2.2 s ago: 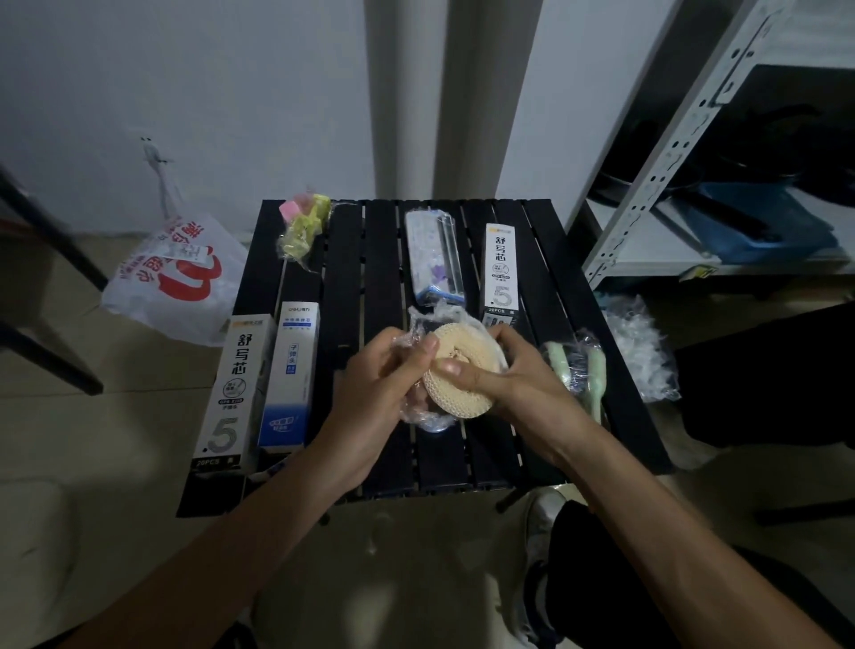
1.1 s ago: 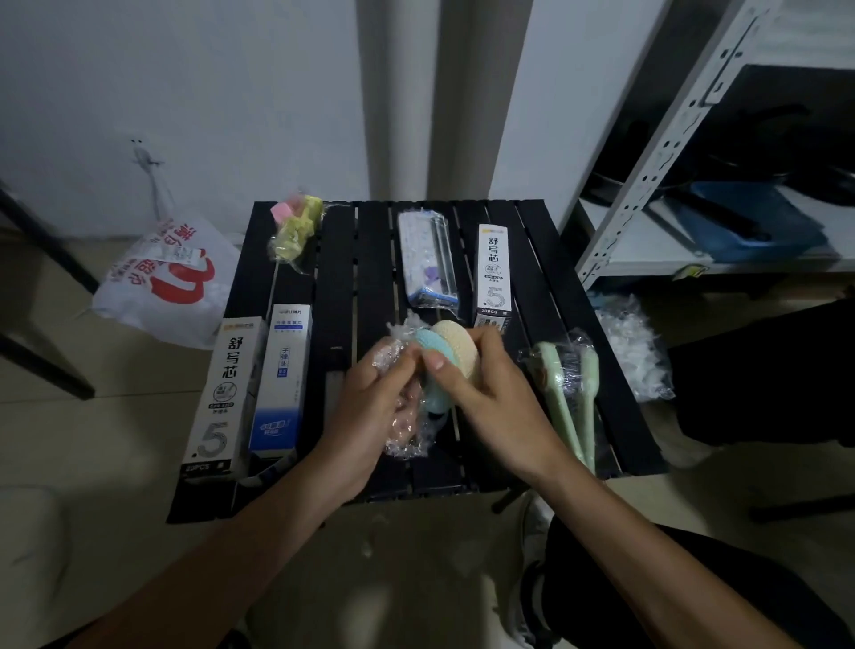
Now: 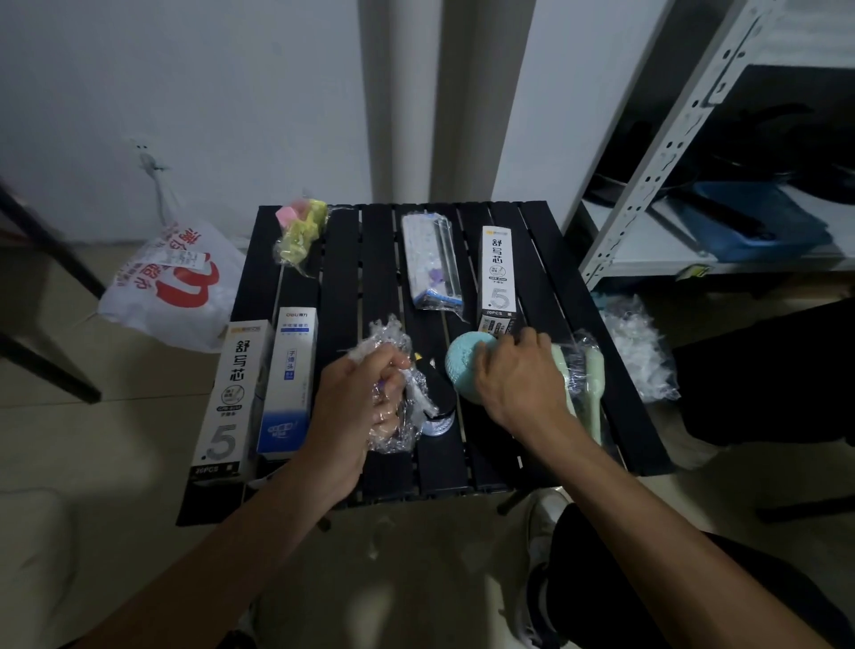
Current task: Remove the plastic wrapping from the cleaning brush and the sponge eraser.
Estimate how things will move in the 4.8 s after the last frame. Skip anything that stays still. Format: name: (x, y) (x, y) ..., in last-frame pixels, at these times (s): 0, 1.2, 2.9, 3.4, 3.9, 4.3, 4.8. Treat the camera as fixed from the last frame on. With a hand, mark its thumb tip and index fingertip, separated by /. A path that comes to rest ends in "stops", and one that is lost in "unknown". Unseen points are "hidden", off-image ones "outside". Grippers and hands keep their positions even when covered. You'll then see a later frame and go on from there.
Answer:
blue and cream round sponges: (469, 365) (493, 357) stops
clear plastic sponge wrapping: (393, 385) (460, 385) hidden hidden hidden hidden hidden
left hand: (402, 359)/(406, 372) (471, 375)/(482, 353) (435, 413)/(474, 408) unknown
right hand: (497, 342)/(494, 364) (464, 368)/(449, 358) (675, 368)/(680, 380) unknown

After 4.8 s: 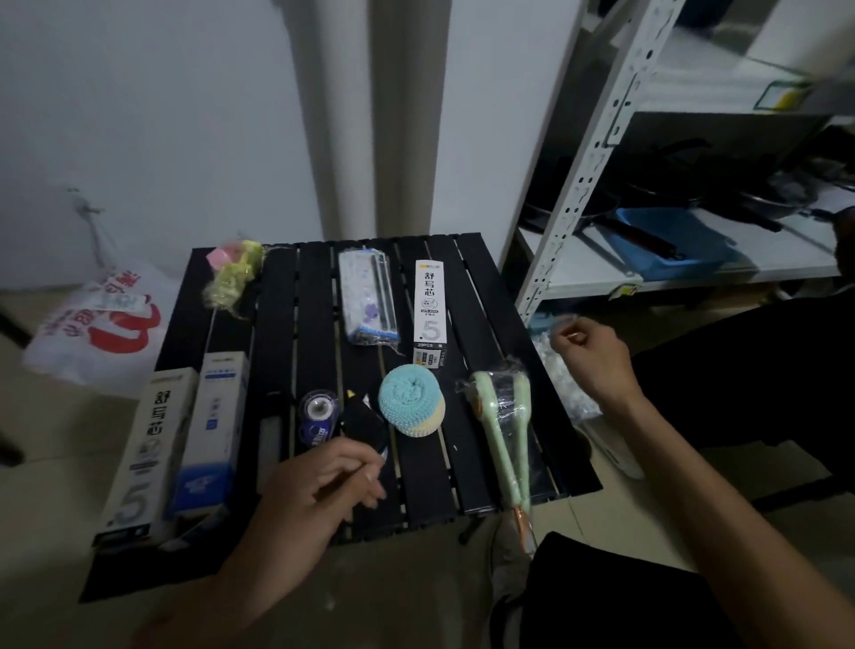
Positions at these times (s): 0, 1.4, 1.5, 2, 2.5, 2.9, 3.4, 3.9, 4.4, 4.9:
pair of pale green cleaning brushes: (506, 431) (417, 446) (432, 432) (418, 426) (414, 427) (415, 412) (396, 425) (393, 438) (400, 442) (399, 432)
clear plastic brush wrapping: (502, 401) (394, 414) (399, 405) (386, 407) (394, 422) (398, 400) (385, 397) (374, 407) (377, 412) (394, 412)
left hand: (372, 469)/(387, 469) (345, 431)/(344, 436) (342, 426)/(343, 435) (302, 388)/(315, 385) (355, 426)/(341, 452) (321, 399)/(310, 425) (359, 402)/(325, 412) (349, 405)/(329, 393) (334, 418)/(312, 425) (374, 438)/(351, 461)
right hand: (554, 339)/(552, 341) (408, 472)/(418, 378) (419, 452)/(434, 369) (419, 467)/(420, 380) (410, 473)/(411, 424) (414, 466)/(437, 425) (383, 470)/(413, 428) (390, 444)/(379, 463) (398, 469)/(386, 482) (395, 457)/(397, 463)

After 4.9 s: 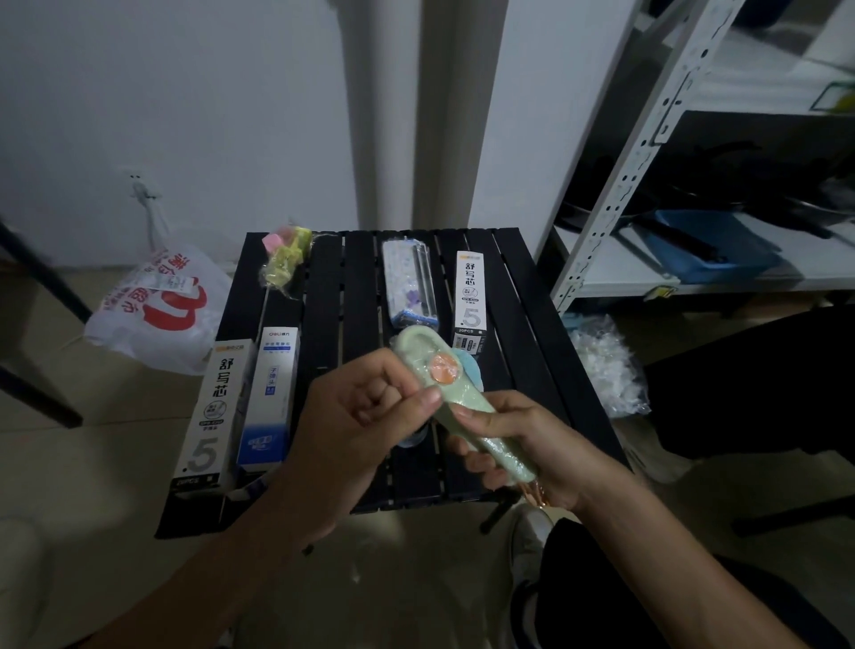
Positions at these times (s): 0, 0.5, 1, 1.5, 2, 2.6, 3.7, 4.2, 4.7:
pair of pale green cleaning brushes: (460, 395) (456, 411) (434, 423) (424, 452) (410, 436) (391, 429) (411, 442) (416, 446) (410, 450)
clear plastic brush wrapping: (448, 383) (447, 394) (416, 402) (425, 439) (421, 446) (430, 400) (433, 426) (439, 429) (434, 439)
left hand: (438, 397)/(414, 419) (409, 393)/(397, 361) (391, 366)/(413, 340) (425, 386)/(433, 368) (429, 393)/(428, 366) (387, 367)/(392, 351) (417, 398)/(406, 364) (429, 401)/(419, 360) (422, 402)/(418, 365)
right hand: (449, 422)/(447, 430) (462, 398)/(449, 466) (440, 395)/(420, 471) (426, 441)/(454, 458) (421, 430)/(432, 479) (475, 386)/(482, 421) (444, 404)/(450, 428) (423, 441)/(435, 406) (420, 458)/(409, 450)

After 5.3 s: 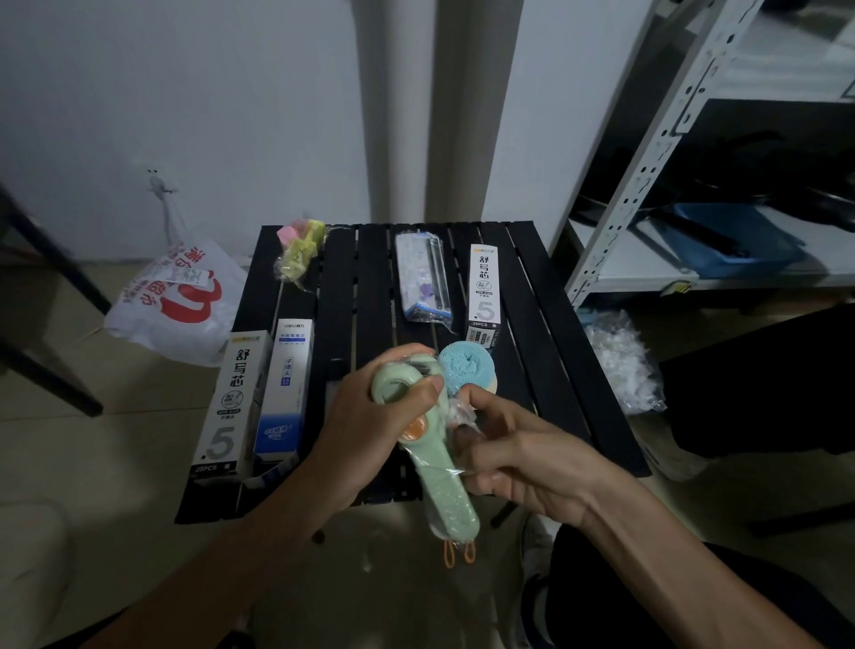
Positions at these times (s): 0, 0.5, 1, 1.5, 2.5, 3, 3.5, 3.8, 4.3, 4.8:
pair of pale green cleaning brushes: (430, 448) (422, 459) (418, 464) (420, 449) (421, 458) (419, 471) (406, 484) (416, 492) (423, 463) (436, 459)
clear plastic brush wrapping: (453, 431) (445, 441) (433, 467) (437, 439) (438, 455) (445, 445) (456, 442) (469, 477) (471, 449) (450, 432)
left hand: (435, 383)/(442, 360) (435, 381)/(444, 378) (424, 375)/(425, 398) (422, 372)/(424, 361) (431, 410)/(442, 387) (454, 418)/(441, 393) (451, 450)/(432, 402) (474, 479)/(447, 416) (488, 471)/(442, 395) (463, 409)/(449, 383)
right hand: (461, 477)/(440, 417) (443, 468)/(452, 417) (418, 495)/(452, 473) (433, 428)/(457, 447) (458, 407)/(469, 409) (475, 390)/(493, 416) (487, 407)/(467, 399) (447, 413)/(482, 440) (467, 397)/(501, 424) (487, 390)/(519, 409)

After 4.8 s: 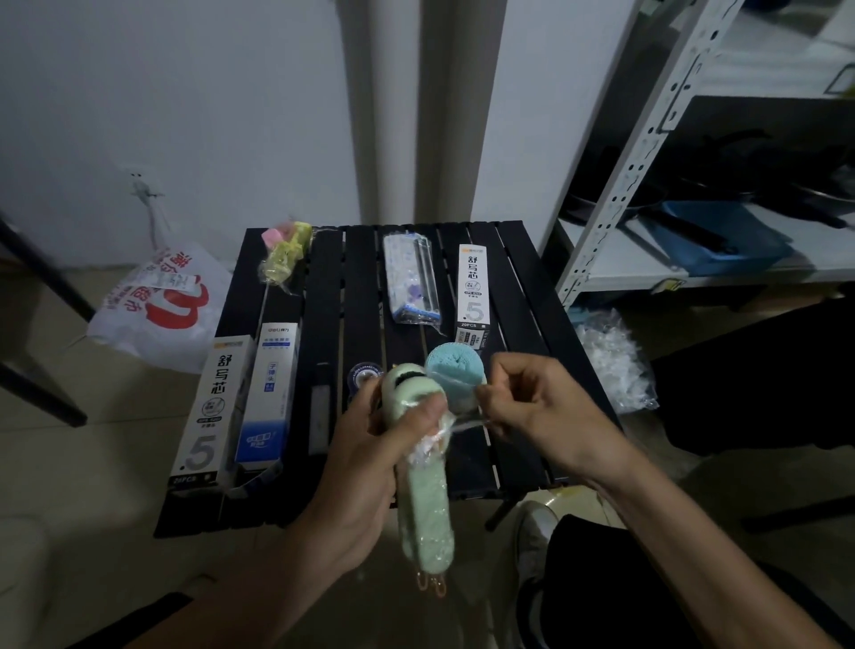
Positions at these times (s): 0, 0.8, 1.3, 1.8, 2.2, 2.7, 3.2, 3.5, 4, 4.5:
pair of pale green cleaning brushes: (422, 466) (408, 499) (388, 496) (402, 501) (408, 516) (409, 489) (399, 487) (404, 473) (405, 440) (404, 426)
clear plastic brush wrapping: (437, 436) (410, 458) (399, 468) (401, 494) (412, 531) (421, 509) (423, 527) (425, 503) (433, 450) (426, 474)
left hand: (448, 413)/(435, 386) (436, 404)/(445, 413) (400, 369)/(423, 403) (420, 384)/(429, 411) (433, 382)/(439, 414) (441, 412)/(435, 417) (427, 399)/(421, 425) (421, 389)/(421, 409) (419, 382)/(385, 375) (446, 426)/(442, 391)
right hand: (475, 393)/(508, 411) (420, 446)/(445, 446) (428, 460)/(455, 467) (379, 499)/(427, 476) (428, 515)/(460, 518) (403, 510)/(430, 481) (407, 520)/(445, 530) (402, 492)/(441, 507) (406, 442)/(447, 458) (399, 455)/(398, 433)

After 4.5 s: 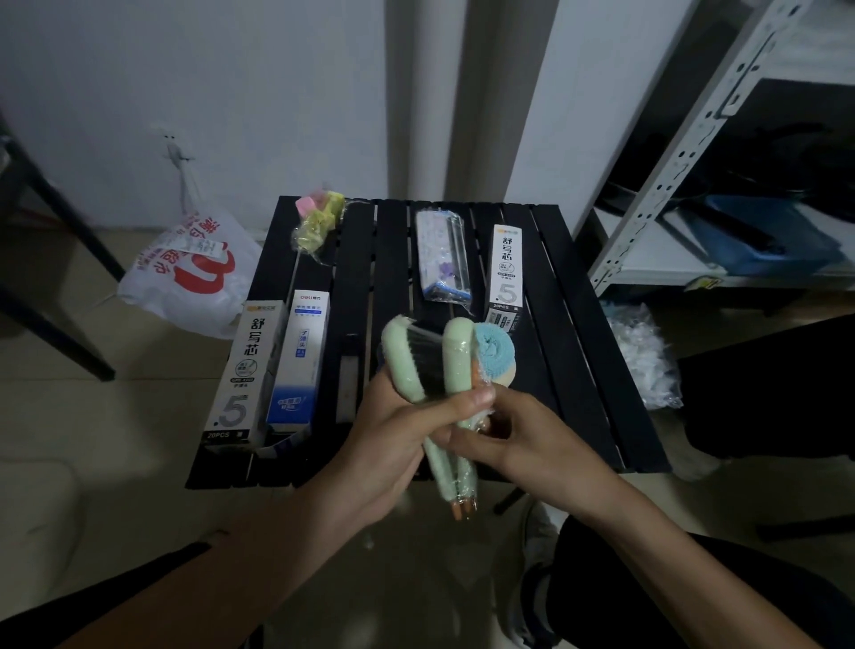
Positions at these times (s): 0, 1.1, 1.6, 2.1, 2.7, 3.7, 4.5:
pair of pale green cleaning brushes: (440, 399) (441, 378) (429, 398) (450, 397) (459, 402) (463, 457) (483, 451)
clear plastic brush wrapping: (460, 448) (454, 359) (446, 432) (483, 425) (489, 410) (475, 478) (504, 465)
left hand: (483, 402)/(479, 367) (492, 404)/(466, 360) (463, 376)/(454, 361) (452, 354)/(451, 345) (436, 368)/(445, 349) (452, 435)/(472, 386) (486, 380)/(465, 394)
right hand: (434, 426)/(431, 406) (462, 419)/(450, 384) (458, 420)/(463, 414) (464, 396)/(500, 409) (484, 374)/(498, 397) (499, 376)/(519, 397) (491, 382)/(503, 380)

